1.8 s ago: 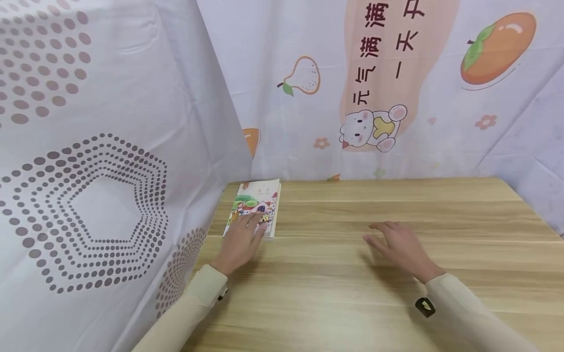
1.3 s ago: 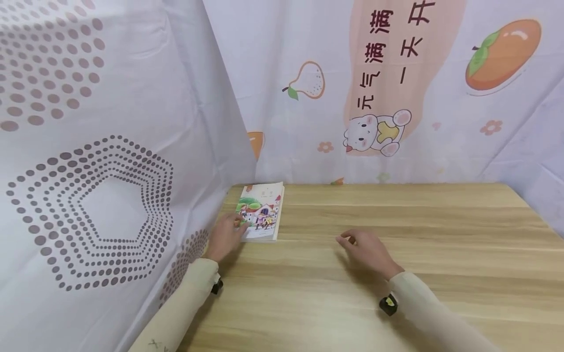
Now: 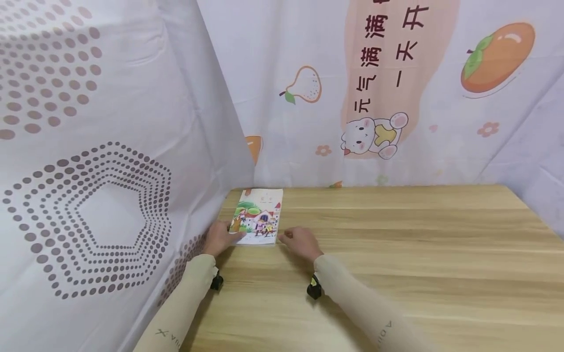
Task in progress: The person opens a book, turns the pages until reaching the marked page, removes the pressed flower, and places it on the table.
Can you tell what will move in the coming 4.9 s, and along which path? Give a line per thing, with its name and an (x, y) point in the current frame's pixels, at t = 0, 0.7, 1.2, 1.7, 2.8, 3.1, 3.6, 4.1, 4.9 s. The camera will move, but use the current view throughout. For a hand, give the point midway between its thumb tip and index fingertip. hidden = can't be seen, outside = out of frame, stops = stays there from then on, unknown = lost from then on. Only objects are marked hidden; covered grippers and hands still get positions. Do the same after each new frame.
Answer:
illustrated paperback book: (257, 215) (257, 216) (261, 219) (281, 228) (317, 243) (316, 241) (315, 243) (310, 243) (298, 243)
left hand: (236, 233) (236, 235) (239, 242) (258, 253) (301, 264) (314, 277) (314, 261) (294, 253) (276, 269)
right hand: (279, 237) (271, 240) (279, 247) (300, 255) (343, 269) (344, 261) (327, 257) (325, 275) (342, 275)

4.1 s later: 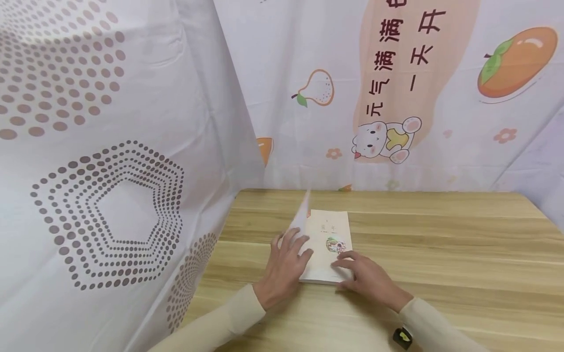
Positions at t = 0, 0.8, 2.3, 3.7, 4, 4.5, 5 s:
illustrated paperback book: (319, 245) (306, 245) stops
left hand: (302, 255) (284, 270) (292, 263) (305, 272) (299, 273) (296, 264) (305, 272)
right hand: (333, 278) (350, 279) (346, 264) (350, 261) (352, 269) (351, 283) (352, 278)

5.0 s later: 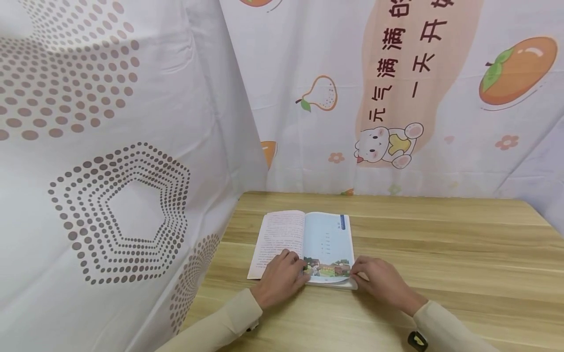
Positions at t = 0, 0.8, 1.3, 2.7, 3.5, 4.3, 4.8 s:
right hand: (352, 281) (350, 267) (350, 276) (352, 280) (352, 265) (353, 285) (352, 281)

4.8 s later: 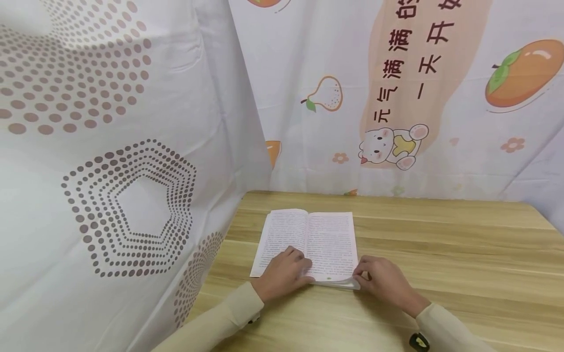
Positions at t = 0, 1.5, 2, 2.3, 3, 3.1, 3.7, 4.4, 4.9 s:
left hand: (310, 277) (300, 270) (311, 277) (314, 280) (304, 272) (302, 272) (296, 269) (312, 277) (312, 279)

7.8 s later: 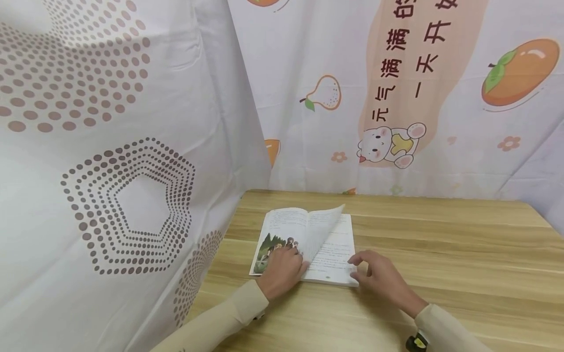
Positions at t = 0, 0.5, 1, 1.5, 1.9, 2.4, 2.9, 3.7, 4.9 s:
left hand: (300, 268) (293, 267) (306, 268) (315, 276) (316, 276) (310, 265) (308, 250) (314, 271) (308, 246)
right hand: (351, 272) (349, 284) (350, 279) (350, 280) (349, 278) (353, 261) (347, 281) (349, 274) (348, 281)

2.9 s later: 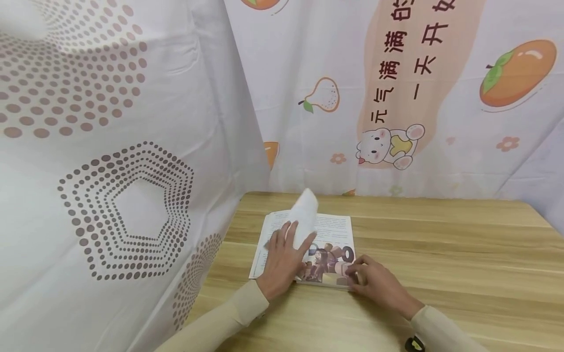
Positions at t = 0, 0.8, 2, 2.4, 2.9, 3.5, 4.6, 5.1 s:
left hand: (308, 252) (314, 273) (308, 249) (303, 260) (300, 266) (311, 280) (300, 267) (301, 265)

